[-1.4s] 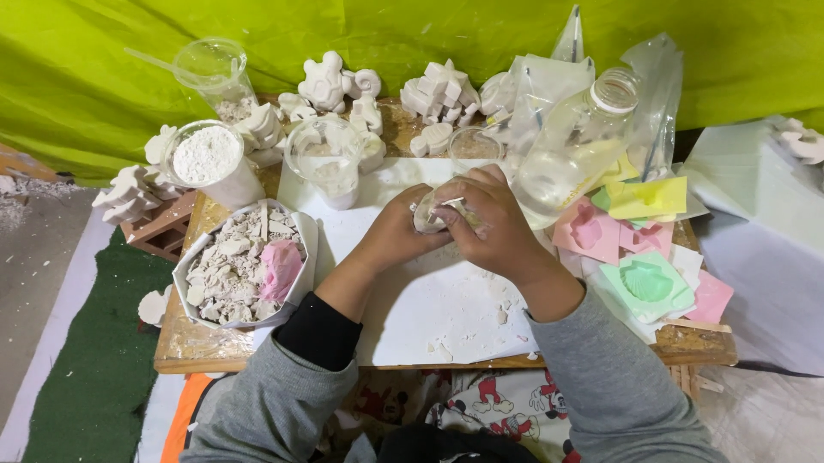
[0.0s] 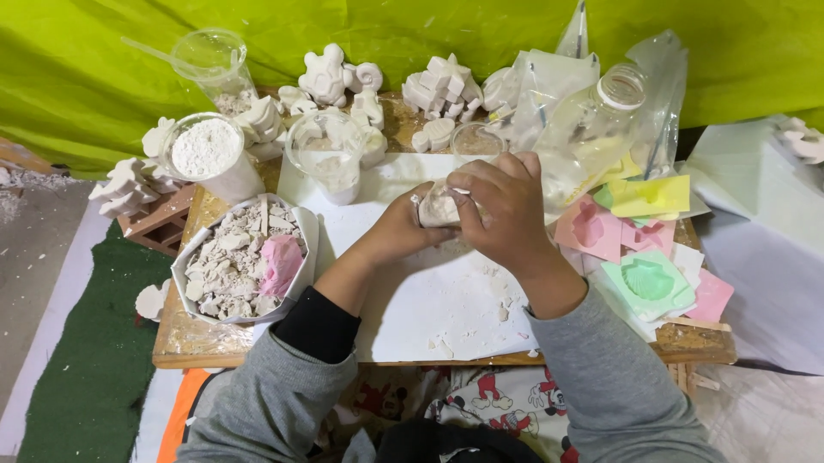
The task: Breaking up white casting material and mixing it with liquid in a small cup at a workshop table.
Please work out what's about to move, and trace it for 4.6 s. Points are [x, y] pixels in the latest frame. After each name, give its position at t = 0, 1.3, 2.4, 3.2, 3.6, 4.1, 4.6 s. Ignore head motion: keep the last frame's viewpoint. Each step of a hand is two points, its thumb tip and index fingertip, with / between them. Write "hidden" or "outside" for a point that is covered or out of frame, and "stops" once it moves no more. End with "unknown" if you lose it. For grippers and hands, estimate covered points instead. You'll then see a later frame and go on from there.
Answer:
left hand: [455, 232]/[455, 203] [443, 225]/[454, 190] [450, 227]/[446, 186] stops
right hand: [453, 187]/[448, 190] [449, 187]/[445, 188] [456, 181]/[453, 182] [453, 184]/[451, 185] [436, 196]/[431, 196] [455, 186]/[452, 183] [439, 200]/[438, 196]

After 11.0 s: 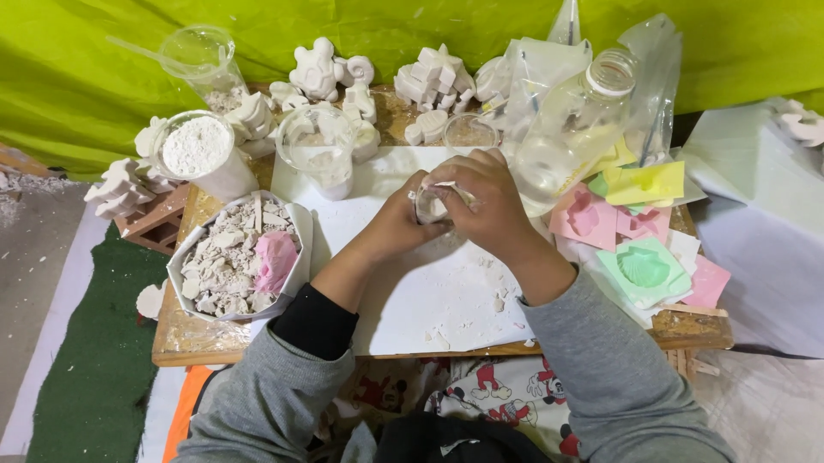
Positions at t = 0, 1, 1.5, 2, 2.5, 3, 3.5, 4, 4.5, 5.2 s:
thin stirring stick: [443, 184] [444, 183] [450, 175] [448, 178] [453, 176] [454, 176] [451, 175] [445, 182] [449, 183] [460, 173]
left hand: [453, 227]/[445, 193] [447, 213]/[439, 179] [448, 220]/[447, 182] [449, 221]/[449, 181] [442, 214]/[442, 175] stops
right hand: [431, 185]/[427, 185] [435, 187]/[432, 189] [445, 177]/[442, 177] [439, 178]/[438, 178] [449, 173]/[450, 173] [449, 180]/[449, 179] [443, 180]/[443, 182] [436, 186]/[439, 187] [437, 181]/[441, 184] [449, 171]/[452, 170]

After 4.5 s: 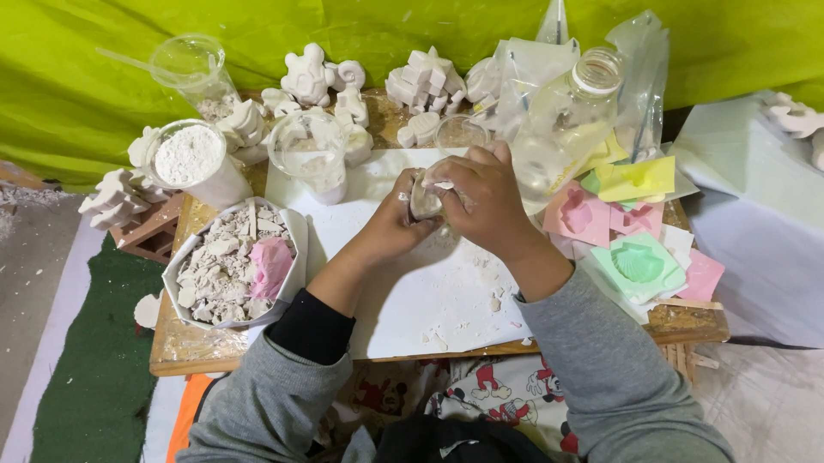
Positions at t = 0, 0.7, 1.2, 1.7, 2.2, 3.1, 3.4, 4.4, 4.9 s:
small plastic cup of plaster mix: [426, 197] [428, 194] [428, 195] [428, 199] [427, 197] [428, 196] [428, 195] [413, 172] [410, 171]
thin stirring stick: [440, 185] [451, 175] [447, 178] [440, 179] [442, 181] [440, 183] [448, 172] [418, 124] [415, 114]
clear plastic water bottle: [559, 130] [559, 130] [559, 130] [559, 130] [559, 130] [559, 130] [559, 130] [517, 126] [496, 135]
left hand: [438, 220]/[435, 183] [440, 217]/[436, 179] [441, 218]/[437, 181] [439, 219]/[437, 182] [437, 219]/[434, 183] [439, 219]/[437, 183] [440, 217]/[437, 181] [436, 195]/[410, 149] [434, 193]/[404, 148]
right hand: [429, 183]/[433, 186] [441, 173]/[443, 171] [432, 179]/[436, 178] [425, 182]/[430, 182] [429, 185]/[434, 185] [433, 190]/[433, 192] [432, 180]/[434, 179] [465, 147]/[566, 80] [466, 153]/[509, 99]

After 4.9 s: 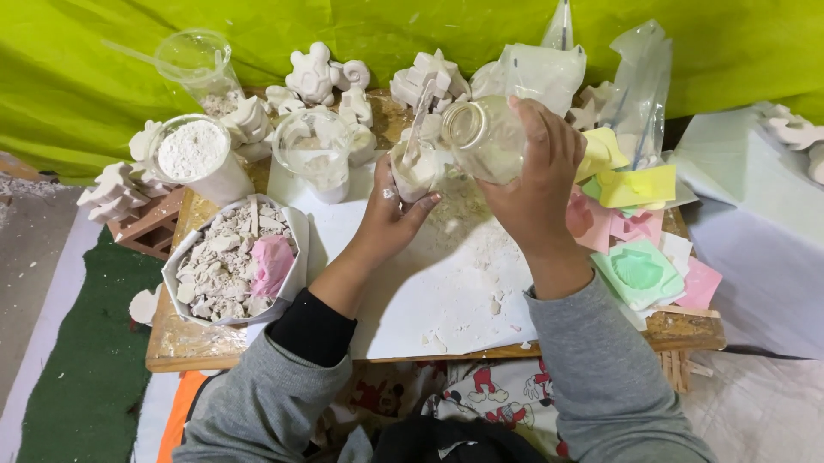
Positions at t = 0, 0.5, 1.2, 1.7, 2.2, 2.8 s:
small plastic cup of plaster mix: [415, 172] [427, 179] [429, 181] [430, 182] [430, 183] [430, 190]
thin stirring stick: [421, 116] [438, 129] [443, 131] [444, 132] [444, 133] [447, 148]
clear plastic water bottle: [502, 139] [533, 137] [545, 133] [548, 132] [548, 133] [554, 119]
left hand: [438, 194]/[409, 149] [449, 206]/[424, 158] [450, 207]/[426, 156] [454, 209]/[430, 158] [451, 205]/[428, 155] [449, 216]/[441, 174]
right hand: [471, 156]/[517, 103] [497, 136]/[493, 114] [506, 131]/[486, 122] [507, 133]/[485, 123] [505, 132]/[485, 125] [515, 122]/[593, 80]

